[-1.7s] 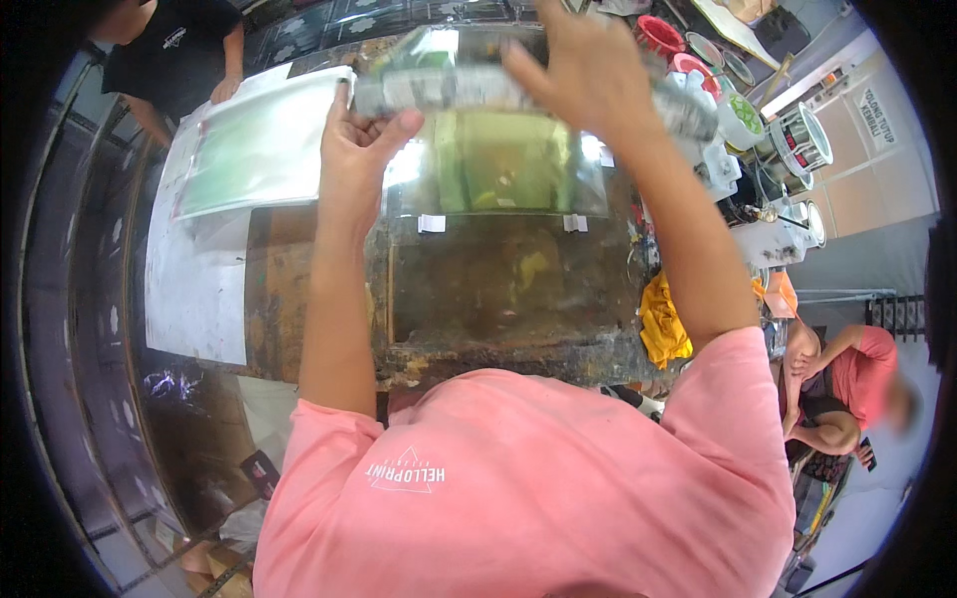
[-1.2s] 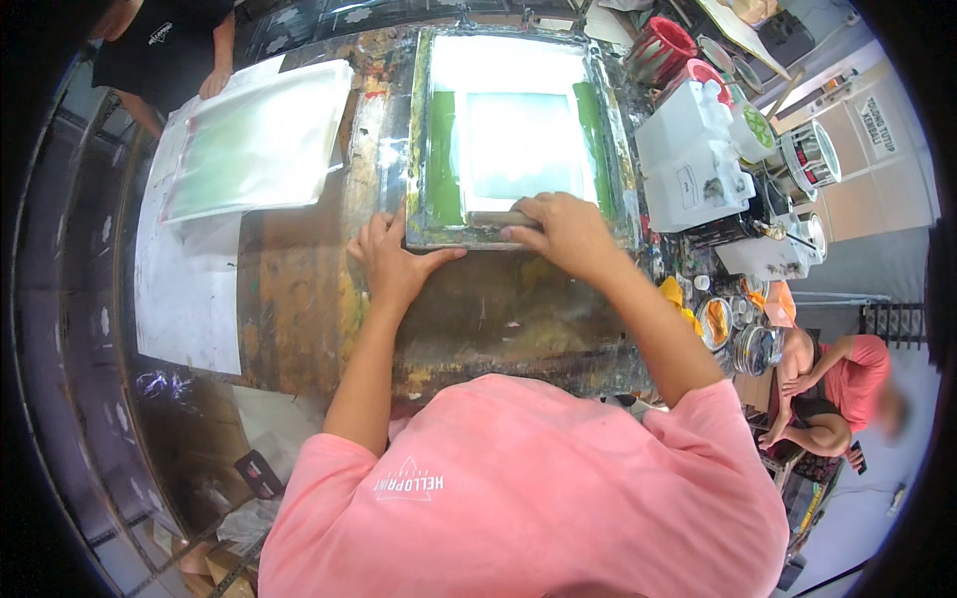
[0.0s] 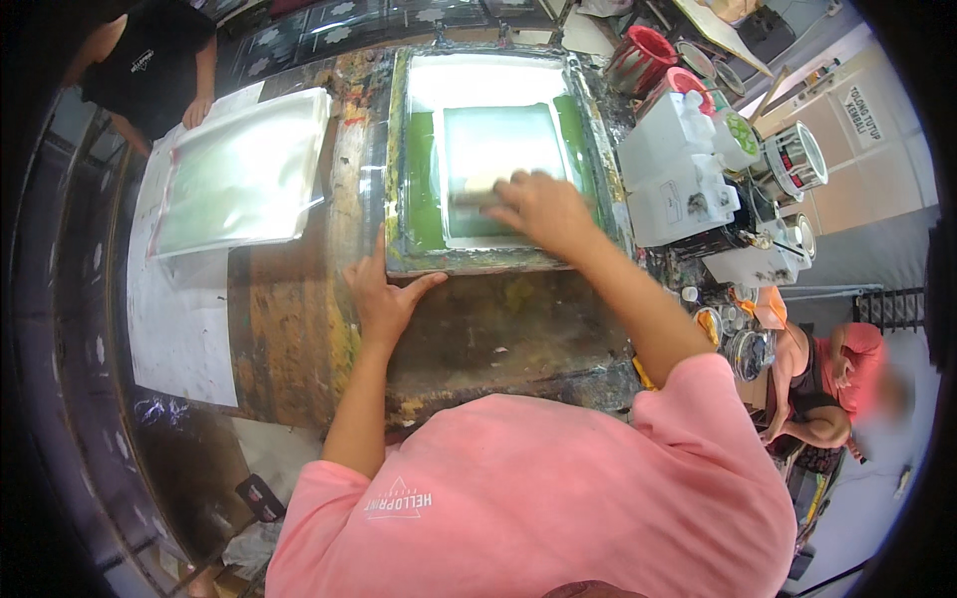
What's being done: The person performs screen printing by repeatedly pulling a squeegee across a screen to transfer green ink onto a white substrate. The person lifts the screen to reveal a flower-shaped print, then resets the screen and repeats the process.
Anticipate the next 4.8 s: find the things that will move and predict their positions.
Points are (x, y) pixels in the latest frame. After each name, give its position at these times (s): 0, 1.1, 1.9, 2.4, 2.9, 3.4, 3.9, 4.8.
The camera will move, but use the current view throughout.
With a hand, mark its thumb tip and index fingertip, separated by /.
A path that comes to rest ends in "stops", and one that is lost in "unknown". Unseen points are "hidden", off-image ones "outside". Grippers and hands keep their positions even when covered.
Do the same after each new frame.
screen printing frame: (501, 157) (528, 64) (483, 42) (487, 43) (506, 44) (519, 53) (508, 51) (500, 156)
wooden squeegee: (508, 196) (535, 10) (527, 2) (530, 1) (545, 4) hidden hidden (509, 234)
clear plastic sheet: hidden (490, 173) (364, 157) hidden hidden hidden hidden hidden
clear plastic sheet: hidden hidden hidden (241, 183) (358, 174) (482, 183) (491, 183) hidden
left hand: (443, 280)/(382, 227) (460, 250)/(386, 218) (268, 194)/(239, 173) (294, 220)/(251, 185) (471, 232)/(435, 185) (577, 279)/(544, 199) (587, 285)/(561, 205) (445, 272)/(386, 231)
right hand: (488, 213)/(506, 195) (514, 5)/(555, 19) (522, 3)/outside (525, 10)/outside (526, 6)/(569, 20) (524, 4)/(564, 18) outside/(566, 13) (499, 250)/(514, 232)

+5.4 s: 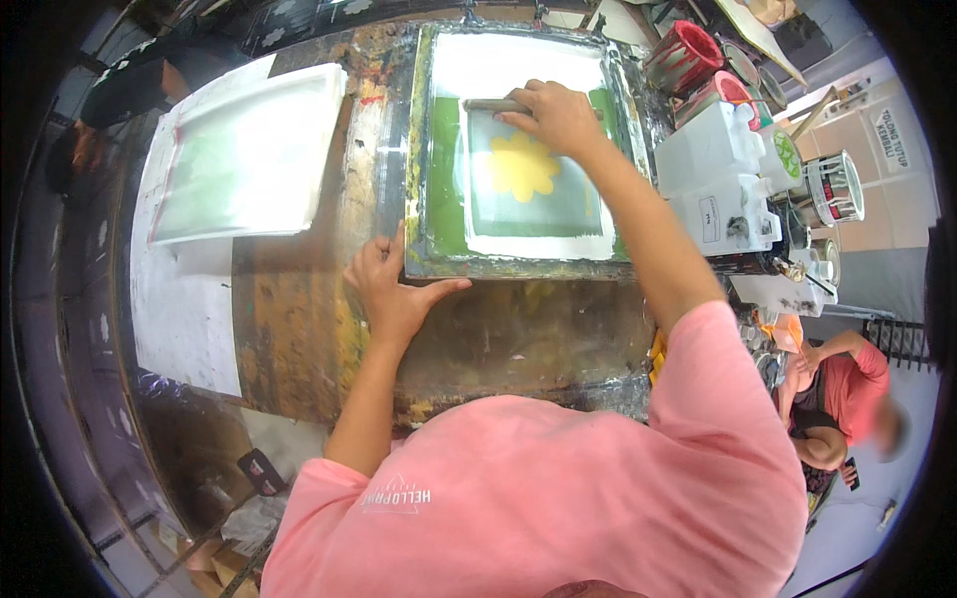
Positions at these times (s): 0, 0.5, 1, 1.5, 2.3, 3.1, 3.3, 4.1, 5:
screen printing frame: (523, 149) (523, 147) (549, 128) (557, 48) (523, 44) (522, 41) (529, 28) (558, 39) (548, 57)
wooden squeegee: (516, 106) (527, 154) (562, 157) (584, 1) outside outside outside hidden hidden
clear plastic sheet: hidden hidden (524, 238) (518, 170) (281, 147) hidden hidden hidden hidden
clear plastic sheet: hidden hidden hidden hidden hidden (233, 161) (230, 171) (518, 180) (507, 198)
left hand: (464, 287)/(404, 226) (461, 278)/(399, 221) (438, 200)/(362, 152) (468, 259)/(405, 215) (189, 206)/(165, 187) (271, 199)/(261, 184) (268, 173)/(270, 167) (600, 293)/(579, 211) (556, 219)/(515, 165)
right hand: (500, 118)/(517, 103) (508, 171)/(526, 153) (547, 162)/(576, 146) outside/(621, 18) outside (567, 7)/(611, 13) outside outside (574, 4)/outside

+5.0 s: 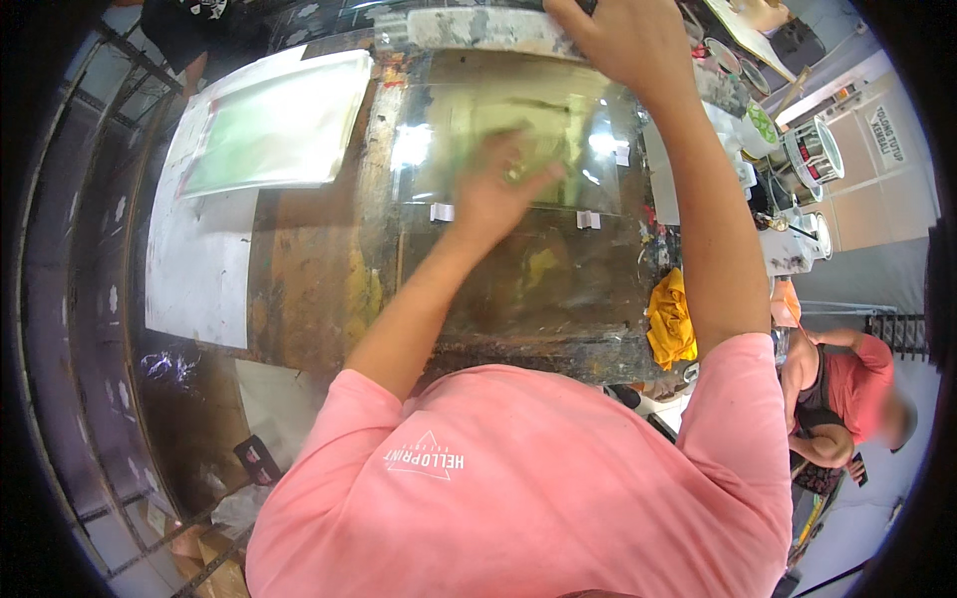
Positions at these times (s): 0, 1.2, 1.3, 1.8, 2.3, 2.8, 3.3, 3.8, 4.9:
screen printing frame: (538, 30) (526, 87) (530, 105) (525, 131) (530, 125) (535, 126) (555, 54) (548, 10) (509, 1)
wooden squeegee: hidden (545, 100) (544, 147) (528, 168) (525, 71) (535, 197) (560, 25) outside outside
clear plastic sheet: (508, 147) (517, 180) (517, 180) (517, 180) (517, 180) (517, 180) (517, 180) (528, 128) (286, 52)
left hand: (553, 176)/(517, 131) (477, 142)/(432, 106) (479, 190)/(434, 149) (470, 249)/(420, 196) (470, 242)/(413, 182) (465, 230)/(412, 180) (467, 182)/(404, 129) (485, 149)/(443, 117) (306, 166)/(296, 149)
right hand: outside (534, 106)/(564, 78) (533, 154)/(553, 129) (515, 187)/(526, 166) (510, 75)/(523, 69) (520, 204)/(542, 183) (534, 22)/(574, 17) outside outside

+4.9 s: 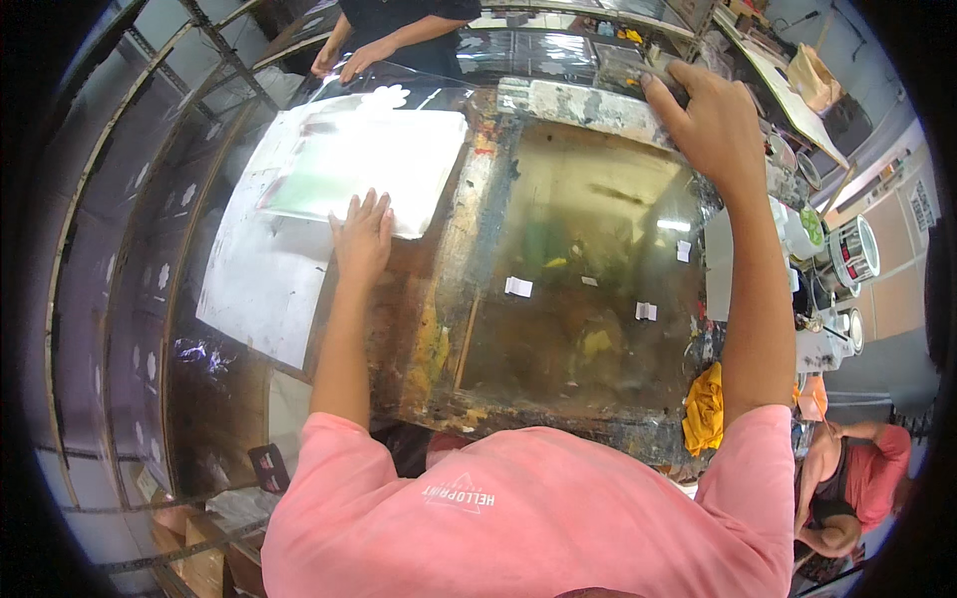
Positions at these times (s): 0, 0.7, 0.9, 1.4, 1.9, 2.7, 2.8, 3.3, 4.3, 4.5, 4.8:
screen printing frame: (606, 102) (631, 115) (636, 122) (638, 112) (631, 134) (601, 222) (602, 220) (602, 213) (647, 122) (646, 110) (646, 108)
wooden squeegee: (650, 72) (658, 85) hidden hidden hidden (597, 258) (602, 206) (603, 169) (645, 88) (648, 85) (652, 82)
clear plastic sheet: (366, 167) (478, 188) (572, 225) (589, 236) (597, 229) (597, 229) (597, 229) (597, 229) (597, 229) (601, 228) (609, 221)
left hand: (391, 214)/(383, 194) (569, 253)/(553, 240) (637, 323)/(620, 253) (649, 346)/(641, 273) (611, 252)/(571, 205) (533, 325)/(497, 262) (531, 326)/(496, 263) (534, 316)/(492, 249) (529, 293)/(487, 242) (539, 301)/(493, 252) (539, 226)/(505, 184)
right hand: (649, 81)/(674, 79) (640, 84)/(673, 100) (642, 84)/(672, 100) (648, 66)/(675, 86) (643, 98)/(671, 97) (584, 274)/(591, 253) (586, 219)/(596, 203) (587, 176)/(602, 168) (642, 83)/(662, 97) (646, 70)/(665, 86) (645, 63)/(666, 80)

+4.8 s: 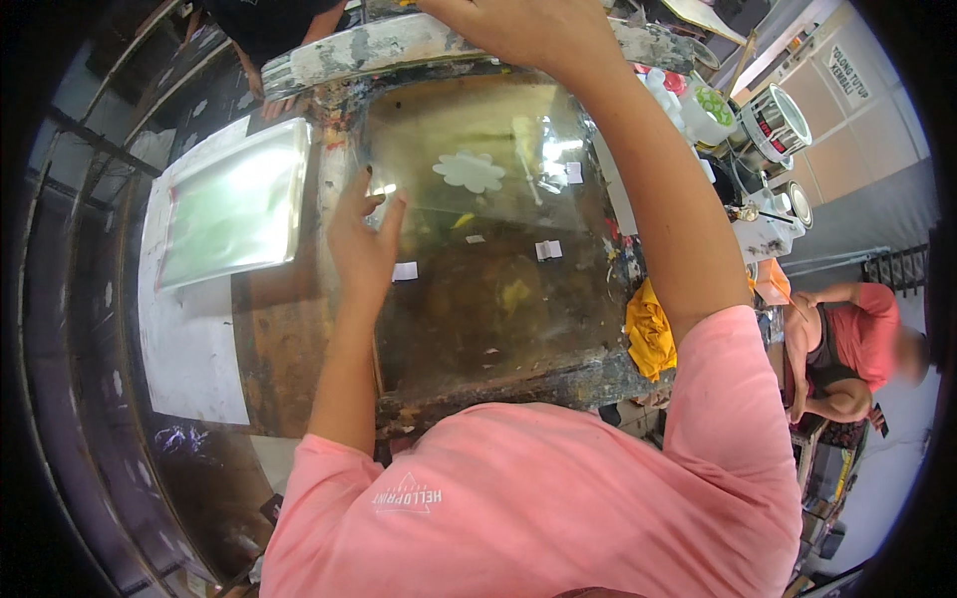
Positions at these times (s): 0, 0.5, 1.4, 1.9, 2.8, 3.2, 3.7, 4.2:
screen printing frame: (456, 39) (438, 43) (437, 58) (454, 56) (436, 58) (439, 55) (467, 160) (474, 166)
wooden squeegee: (452, 8) outside (460, 14) hidden hidden hidden (488, 217) (473, 179)
clear plastic sheet: (468, 173) (297, 163) (209, 121) (209, 121) hidden hidden hidden hidden
clear plastic sheet: hidden hidden (220, 215) (449, 186) (463, 191) (459, 190) hidden hidden
left hand: (401, 204)/(355, 173) (214, 221)/(194, 199) (242, 223)/(250, 218) (531, 276)/(500, 208) (561, 284)/(529, 210) (551, 271)/(526, 204) (430, 270)/(379, 232) (437, 299)/(381, 253)
right hand: outside (440, 3)/(484, 8) (443, 22)/(474, 6) (433, 13)/(480, 16) (436, 4)/(482, 11) (436, 10)/(480, 15) (477, 231)/(493, 211) (462, 200)/(475, 182)

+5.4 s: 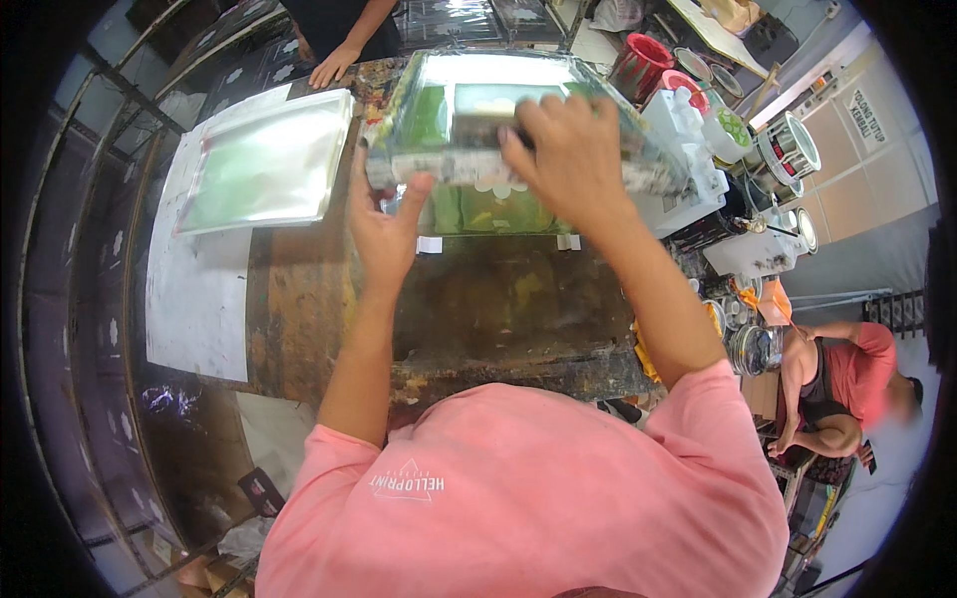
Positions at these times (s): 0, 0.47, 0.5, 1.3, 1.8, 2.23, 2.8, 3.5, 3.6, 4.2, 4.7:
screen printing frame: (511, 120) (504, 47) (502, 45) (485, 37) (484, 43) (500, 47) (509, 47) (508, 59) (516, 88) (507, 154) (504, 156)
wooden squeegee: (520, 132) (512, 13) (510, 12) (518, 1) (519, 6) (525, 10) (522, 26) (518, 46) (518, 48) (513, 217) (507, 147)
clear plastic sheet: (496, 206) (500, 168) (501, 166) (318, 123) (272, 76) (272, 76) hidden hidden hidden hidden hidden
clear plastic sheet: hidden hidden hidden hidden (263, 167) (316, 159) (496, 178) (494, 177) (494, 177) hidden hidden
left hand: (434, 182)/(373, 148) (466, 257)/(411, 214) (467, 249)/(413, 206) (252, 178)/(221, 162) (292, 200)/(286, 188) (397, 169)/(391, 175) (579, 275)/(553, 201) (498, 179)/(450, 141) (445, 153)/(404, 122) (459, 267)/(404, 218) (458, 279)/(404, 222)
right hand: (505, 141)/(528, 126) (500, 7)/(544, 25) (500, 5)/(544, 23) (503, 6)/outside (506, 14)/(537, 10) (509, 9)/(549, 23) outside/(538, 13) (500, 10)/(537, 13) (494, 53)/(525, 30) (511, 226)/(516, 209) (494, 162)/(499, 147)

